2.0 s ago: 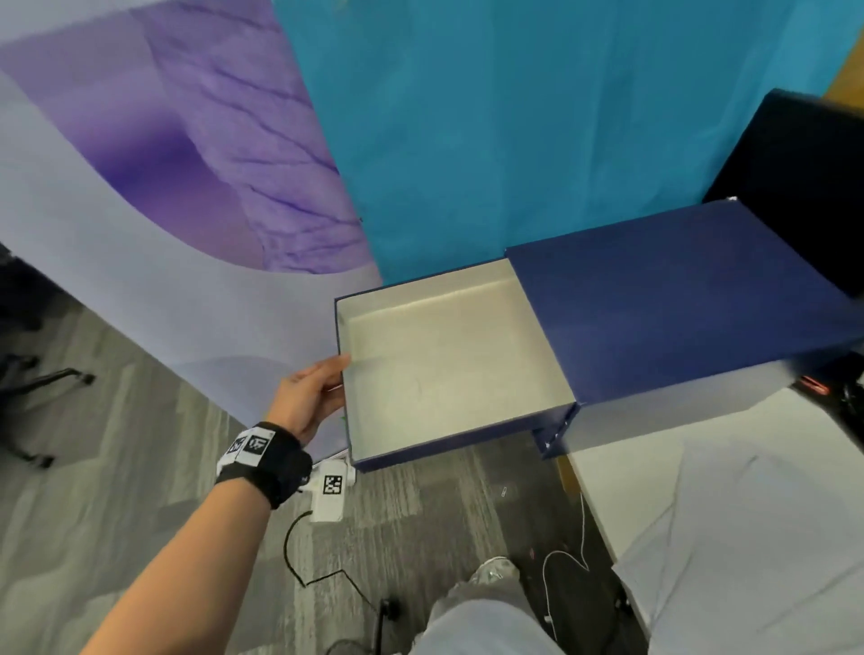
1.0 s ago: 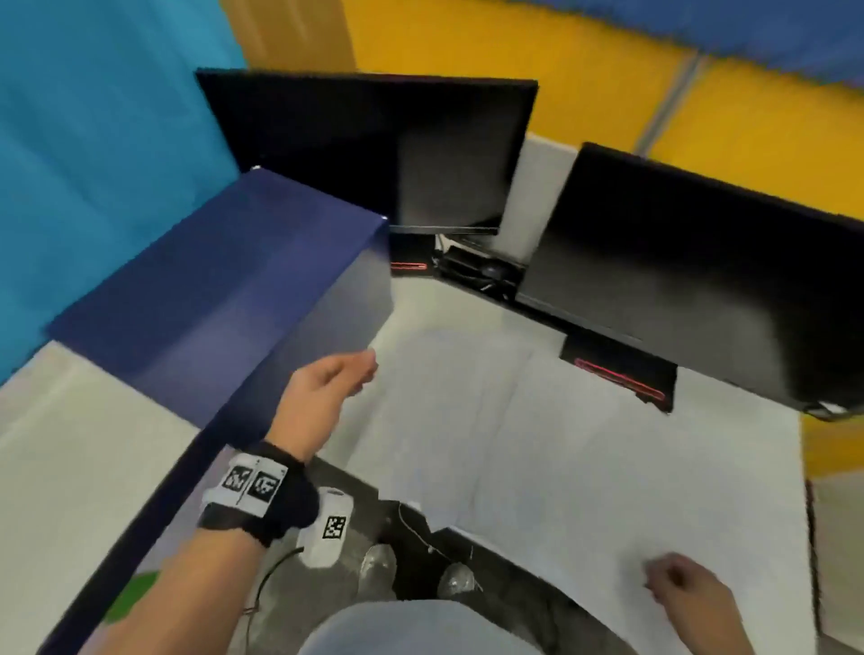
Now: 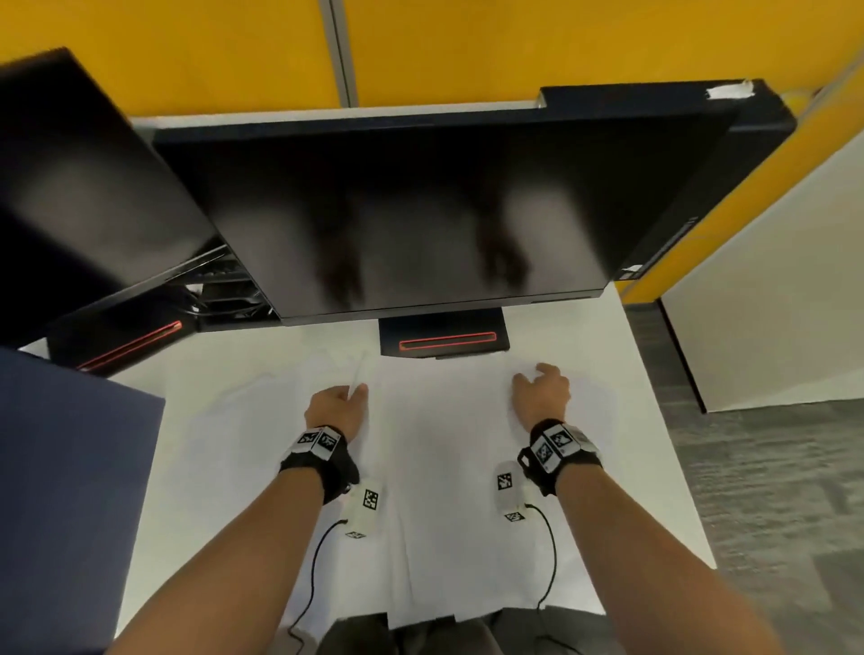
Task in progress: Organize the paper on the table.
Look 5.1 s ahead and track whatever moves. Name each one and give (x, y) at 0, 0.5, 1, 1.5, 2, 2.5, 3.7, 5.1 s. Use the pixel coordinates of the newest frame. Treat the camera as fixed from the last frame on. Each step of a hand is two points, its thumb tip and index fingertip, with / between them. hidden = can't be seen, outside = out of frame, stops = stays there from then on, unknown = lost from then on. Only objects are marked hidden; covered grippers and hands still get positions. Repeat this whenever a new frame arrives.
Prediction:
stack of white paper sheets: (425, 479) (447, 488) (430, 489) (418, 507) (406, 498) (400, 488) (370, 500) (357, 519)
left hand: (364, 387)/(365, 404) (394, 427)/(377, 421) (371, 439)/(366, 446) (359, 533)/(357, 562) (326, 449)/(273, 448) (325, 467)/(320, 481) (277, 444)/(248, 449) (297, 525)/(286, 560)
right hand: (523, 377)/(541, 371) (526, 443)/(540, 424) (531, 422)/(552, 411) (529, 514)/(535, 516) (509, 439)/(539, 437) (495, 445)/(521, 438) (465, 423)/(498, 410) (451, 491)/(487, 477)

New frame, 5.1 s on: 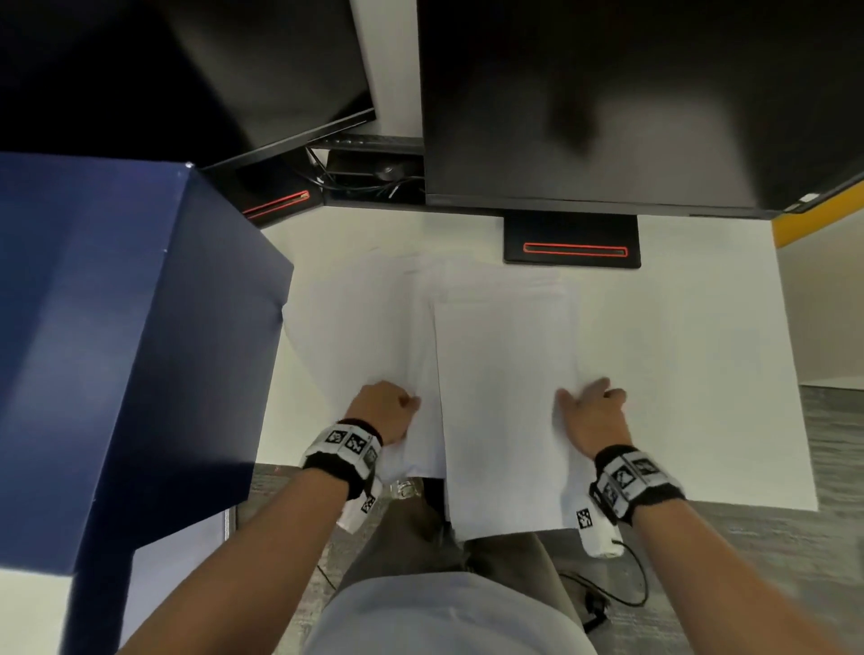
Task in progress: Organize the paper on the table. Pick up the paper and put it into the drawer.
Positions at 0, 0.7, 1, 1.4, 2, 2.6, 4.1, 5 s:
stack of white paper sheets: (479, 398) (472, 398) (478, 400) (474, 388) (441, 366) (440, 377) (436, 382) (526, 230)
left hand: (419, 395)/(405, 423) (370, 328)/(343, 339) (399, 315)/(379, 323) (396, 333)/(390, 348) (366, 290)/(373, 293) (360, 371)/(368, 384) (425, 318)/(389, 320) (424, 266)/(410, 228)
right hand: (563, 394)/(596, 389) (561, 332)/(577, 344) (546, 336)/(570, 319) (535, 327)/(551, 330) (487, 298)/(501, 290) (519, 379)/(525, 383) (451, 330)/(511, 318) (588, 269)/(621, 236)

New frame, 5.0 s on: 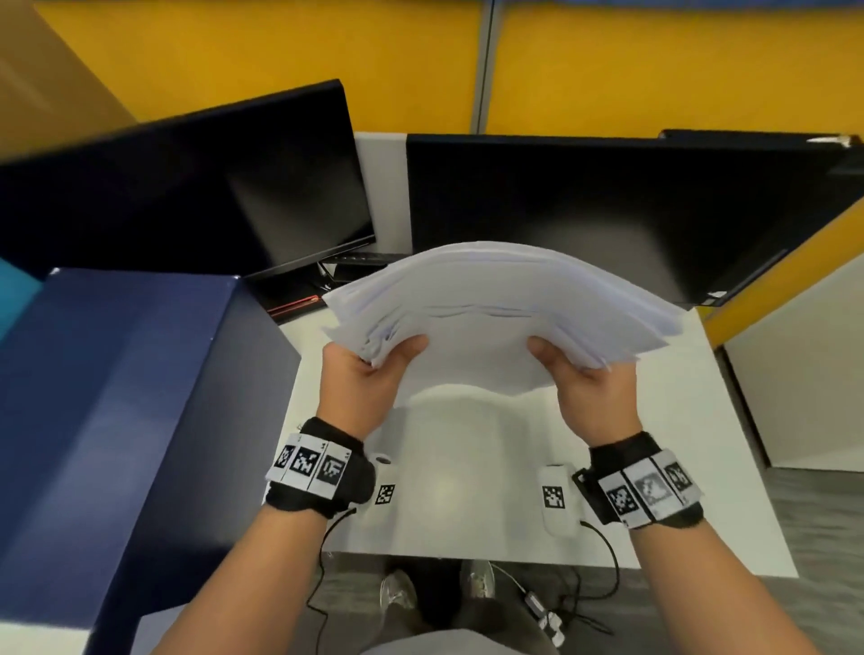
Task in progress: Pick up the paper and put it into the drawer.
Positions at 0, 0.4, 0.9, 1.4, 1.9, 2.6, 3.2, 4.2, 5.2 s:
stack of white paper sheets: (486, 313) (479, 353) (480, 366) (490, 368) (492, 362) (494, 348) (505, 355) (485, 347) (496, 371)
left hand: (415, 341)/(405, 314) (426, 356)/(417, 335) (430, 354)/(425, 331) (432, 303)/(414, 297) (457, 367)/(426, 311) (452, 345)/(444, 332) (440, 290)/(442, 298) (386, 344)/(348, 292) (423, 375)/(417, 363)
right hand: (532, 339)/(547, 314) (516, 354)/(531, 328) (524, 368)/(529, 345) (551, 319)/(555, 324) (535, 359)/(557, 317) (538, 352)/(555, 334) (570, 293)/(566, 312) (585, 343)/(588, 313) (566, 388)/(573, 377)

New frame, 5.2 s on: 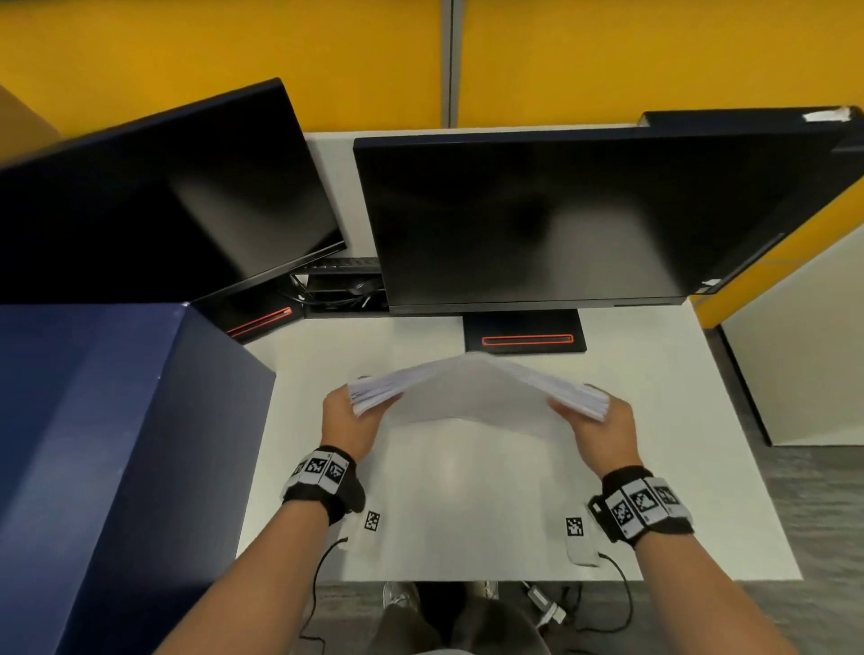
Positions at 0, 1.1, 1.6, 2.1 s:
stack of white paper sheets: (475, 388) (464, 373) (455, 348) (473, 363)
left hand: (398, 396)/(391, 383) (401, 341)/(387, 332) (418, 358)/(381, 300) (431, 399)/(421, 392)
right hand: (550, 403)/(557, 391) (521, 399)/(539, 365) (505, 355)/(510, 338) (500, 379)/(507, 376)

